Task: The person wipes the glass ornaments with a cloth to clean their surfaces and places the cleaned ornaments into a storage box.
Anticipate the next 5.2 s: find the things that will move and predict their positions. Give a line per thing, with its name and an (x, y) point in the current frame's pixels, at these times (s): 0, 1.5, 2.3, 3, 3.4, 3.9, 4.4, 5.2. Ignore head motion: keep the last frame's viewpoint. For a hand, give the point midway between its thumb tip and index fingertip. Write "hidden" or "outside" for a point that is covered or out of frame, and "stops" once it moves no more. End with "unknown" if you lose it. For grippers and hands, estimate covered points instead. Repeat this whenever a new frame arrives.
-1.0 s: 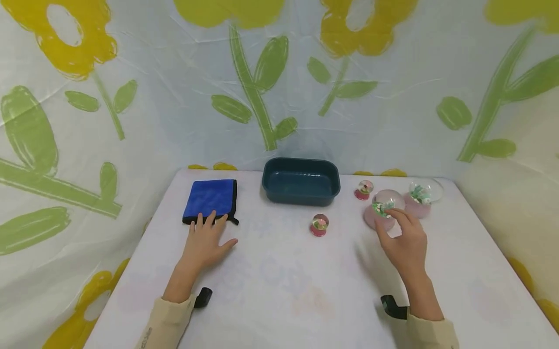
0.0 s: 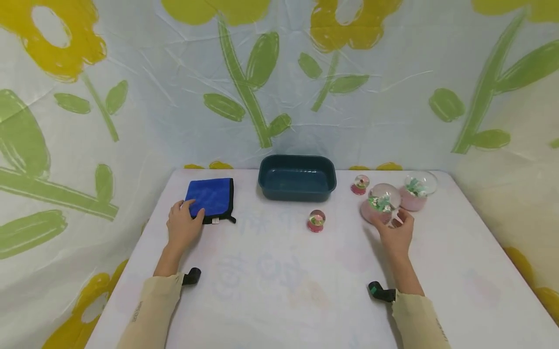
blue cloth with black edging: (211, 199) (214, 198) (211, 186) (237, 179) (266, 185) (275, 190) (279, 193) (273, 204)
large snow globe with pink base: (380, 204) (380, 203) (365, 191) (330, 190) (315, 195) (308, 201) (314, 204) (303, 207)
left hand: (208, 205) (212, 200) (216, 186) (242, 184) (269, 192) (284, 194) (282, 186) (295, 198)
right hand: (397, 212) (388, 210) (374, 198) (344, 196) (329, 201) (323, 209) (327, 209) (314, 208)

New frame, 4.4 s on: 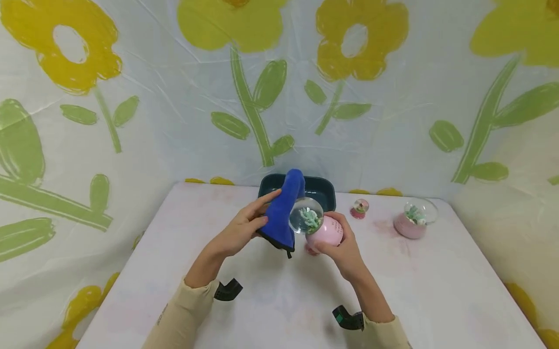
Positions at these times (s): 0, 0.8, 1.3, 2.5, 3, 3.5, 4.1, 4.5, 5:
blue cloth with black edging: (281, 211) (276, 222) (273, 218) (279, 230) (273, 227) (268, 226) (266, 222) stops
large snow globe with pink base: (314, 223) (303, 226) (297, 225) (298, 231) (300, 227) (292, 226) (291, 227) (288, 220) (287, 229)
left hand: (284, 204) (296, 216) (294, 214) (301, 235) (295, 226) (289, 221) (285, 216) (283, 219) (282, 215)
right hand: (328, 229) (314, 228) (308, 232) (309, 234) (313, 224) (305, 224) (301, 241) (304, 222) (296, 240)

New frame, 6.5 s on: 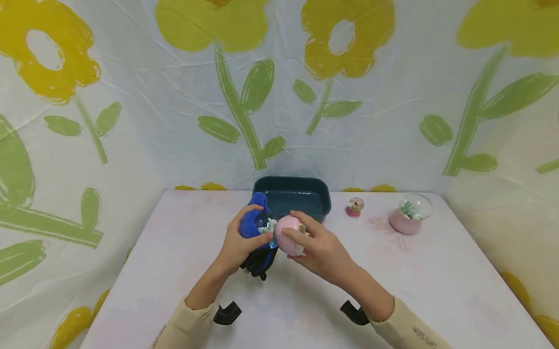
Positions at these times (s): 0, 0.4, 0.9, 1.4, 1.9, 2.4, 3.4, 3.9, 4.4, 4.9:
left hand: (276, 220) (278, 230) (272, 221) (279, 220) (289, 239) (287, 235) (284, 226) (285, 234) (277, 213) (280, 214)
right hand: (294, 245) (298, 235) (298, 228) (293, 235) (300, 232) (306, 229) (292, 246) (301, 229) (300, 231) (304, 227)

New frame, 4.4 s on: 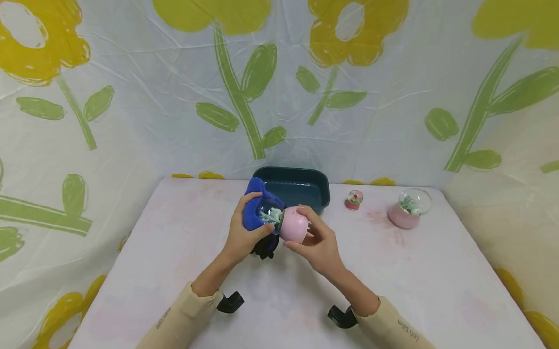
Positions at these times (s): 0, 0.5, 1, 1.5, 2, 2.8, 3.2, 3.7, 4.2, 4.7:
blue cloth with black edging: (258, 214) (260, 214) (269, 218) (258, 217) (263, 218) (260, 218) (259, 218) (265, 225) (253, 215) (252, 217)
large snow globe with pink base: (283, 220) (286, 219) (292, 224) (284, 221) (287, 222) (288, 223) (286, 223) (291, 229) (279, 218) (277, 220)
left hand: (277, 208) (280, 208) (292, 227) (277, 214) (286, 212) (281, 212) (284, 215) (291, 236) (273, 207) (274, 211)
right hand: (300, 226) (303, 222) (307, 219) (301, 218) (297, 236) (305, 225) (297, 237) (305, 235) (296, 224) (285, 234)

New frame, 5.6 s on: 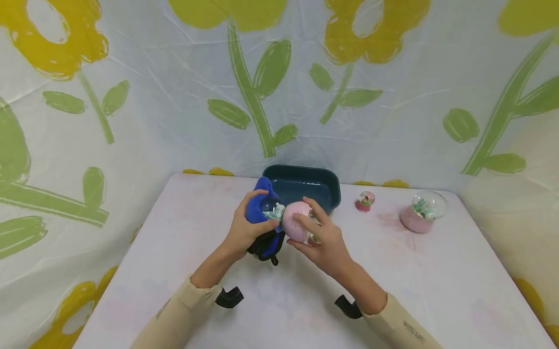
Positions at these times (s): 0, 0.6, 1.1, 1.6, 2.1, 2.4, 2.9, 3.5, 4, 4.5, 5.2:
blue cloth with black edging: (261, 214) (261, 226) (262, 218) (267, 225) (272, 229) (271, 231) (271, 232) (276, 231) (280, 229) (284, 229) (276, 221)
large snow globe with pink base: (288, 217) (287, 229) (287, 224) (293, 227) (301, 238) (299, 241) (300, 241) (299, 247) (305, 240) stops
left hand: (282, 206) (286, 232) (282, 208) (292, 223) (294, 226) (288, 221) (289, 221) (293, 218) (296, 215) (302, 224) (292, 214)
right hand: (299, 231) (300, 232) (305, 224) (302, 239) (317, 234) (315, 236) (309, 242) (303, 245) (306, 241) stops

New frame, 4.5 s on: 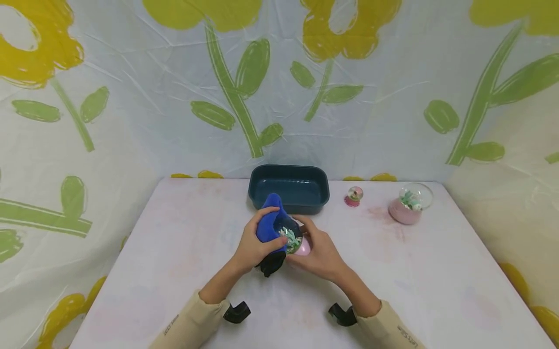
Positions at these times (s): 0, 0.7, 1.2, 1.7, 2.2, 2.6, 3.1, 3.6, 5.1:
blue cloth with black edging: (272, 229) (263, 221) (255, 218) (261, 227) (259, 229) (261, 224) (263, 226) (263, 220) (260, 240)
large snow globe with pink base: (293, 239) (293, 237) (295, 226) (285, 222) (287, 225) (286, 227) (290, 225) (291, 227) (284, 243)
left hand: (290, 222) (279, 213) (268, 207) (278, 212) (274, 209) (285, 219) (286, 214) (285, 219) (281, 243)
right hand: (297, 238) (297, 237) (310, 223) (303, 222) (300, 225) (298, 229) (302, 230) (301, 226) (294, 240)

